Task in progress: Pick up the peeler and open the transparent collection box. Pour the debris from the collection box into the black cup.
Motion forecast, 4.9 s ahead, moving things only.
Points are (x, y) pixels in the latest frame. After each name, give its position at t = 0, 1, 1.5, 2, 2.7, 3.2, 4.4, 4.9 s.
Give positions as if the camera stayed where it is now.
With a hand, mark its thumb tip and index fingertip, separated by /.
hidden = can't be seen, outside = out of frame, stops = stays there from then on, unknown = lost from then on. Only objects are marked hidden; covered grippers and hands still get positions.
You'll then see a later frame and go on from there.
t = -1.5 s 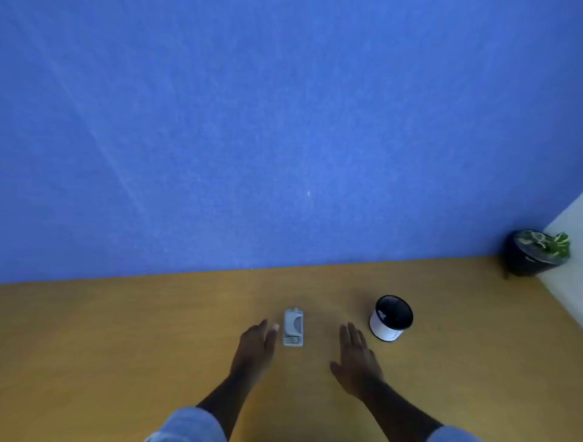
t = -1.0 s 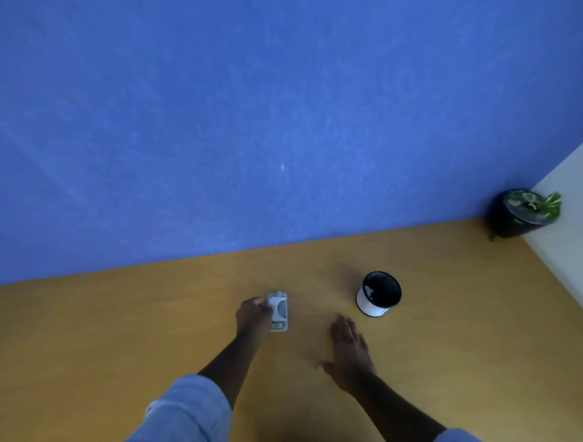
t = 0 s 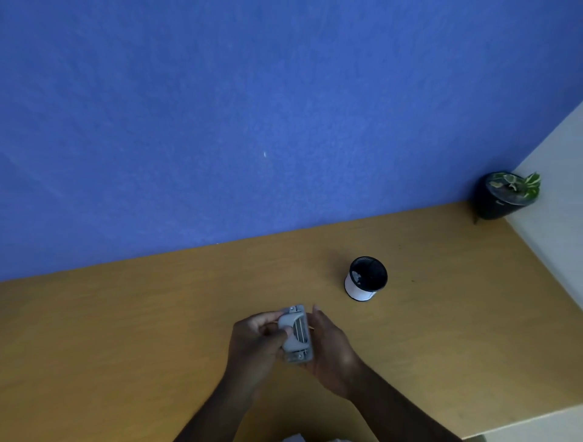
gray metal peeler (hole-punch-like): (296, 334) (311, 358) (309, 343) (274, 331) (265, 338) (266, 335) (272, 349) (272, 349)
transparent plastic collection box: hidden hidden (311, 374) (325, 348) (332, 343) (334, 342) (352, 302) (367, 263)
left hand: (289, 329)/(289, 313) (301, 352)/(304, 332) (295, 343)/(298, 327) (263, 327)/(274, 310) (276, 326)/(266, 319) (276, 327)/(265, 321) (340, 278)/(342, 283) (357, 242)/(359, 245)
right hand: (315, 309)/(285, 318) (322, 315)/(293, 338) (322, 313)/(286, 331) (333, 307)/(303, 328) (340, 305)/(311, 324) (343, 305)/(313, 323) (373, 281)/(339, 295) (391, 278)/(380, 272)

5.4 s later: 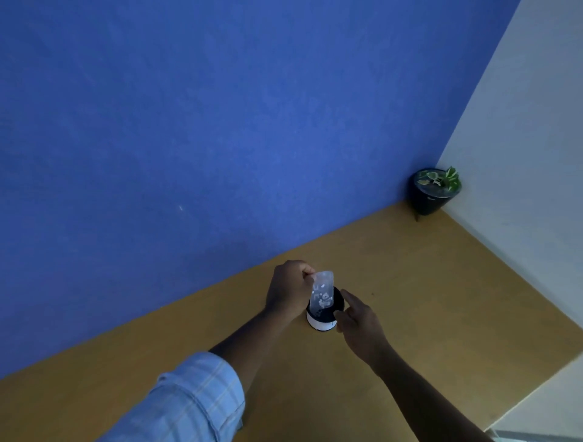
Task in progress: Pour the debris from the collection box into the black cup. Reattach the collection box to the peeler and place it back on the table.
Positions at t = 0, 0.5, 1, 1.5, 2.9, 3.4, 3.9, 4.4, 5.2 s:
gray metal peeler (hole-punch-like): (236, 421) (236, 421) (236, 421) (236, 421) (236, 421) (221, 412) (220, 416) (231, 392) (268, 389)
transparent plastic collection box: (322, 293) (324, 296) (325, 294) (322, 294) (275, 376) (276, 383) (276, 385) (275, 379) hidden
left hand: (309, 273)/(312, 274) (315, 281)/(315, 282) (313, 290)/(315, 292) (310, 292)/(311, 294) (214, 357)/(220, 349) outside/(210, 378) (236, 440)/(213, 379) (251, 416)/(227, 357) (285, 420)/(260, 358)
right hand: (340, 315)/(328, 300) (339, 315)/(328, 296) (338, 315)/(343, 289) (338, 314)/(343, 284) (280, 342)/(254, 365) (278, 349)/(255, 373) (277, 350)/(255, 375) (288, 340)/(255, 364) (289, 345)/(251, 369)

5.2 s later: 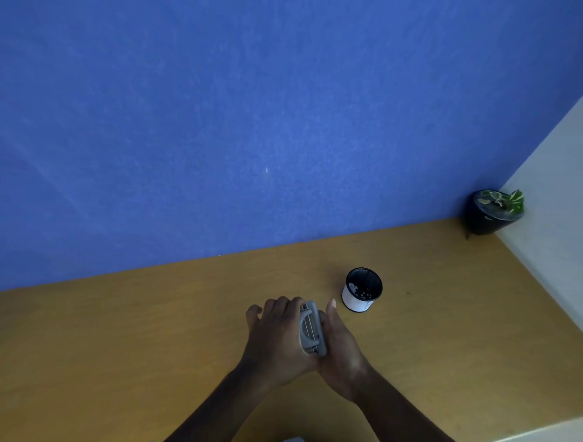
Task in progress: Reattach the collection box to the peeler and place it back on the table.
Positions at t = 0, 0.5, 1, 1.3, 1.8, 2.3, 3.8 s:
gray metal peeler (hole-punch-like): (312, 329) (301, 327) (291, 336) (289, 338) (283, 340) (281, 342) (296, 323)
left hand: (324, 354)/(308, 304) (316, 355)/(305, 304) (274, 326)/(285, 322) (277, 340)/(282, 325) (275, 338)/(276, 329) (287, 353)/(281, 328) (257, 349)/(246, 311)
right hand: (334, 302)/(296, 314) (306, 321)/(287, 331) (300, 331)/(289, 340) (298, 336)/(290, 345) (278, 342)/(290, 336) (280, 354)/(291, 345) (292, 330)/(306, 327)

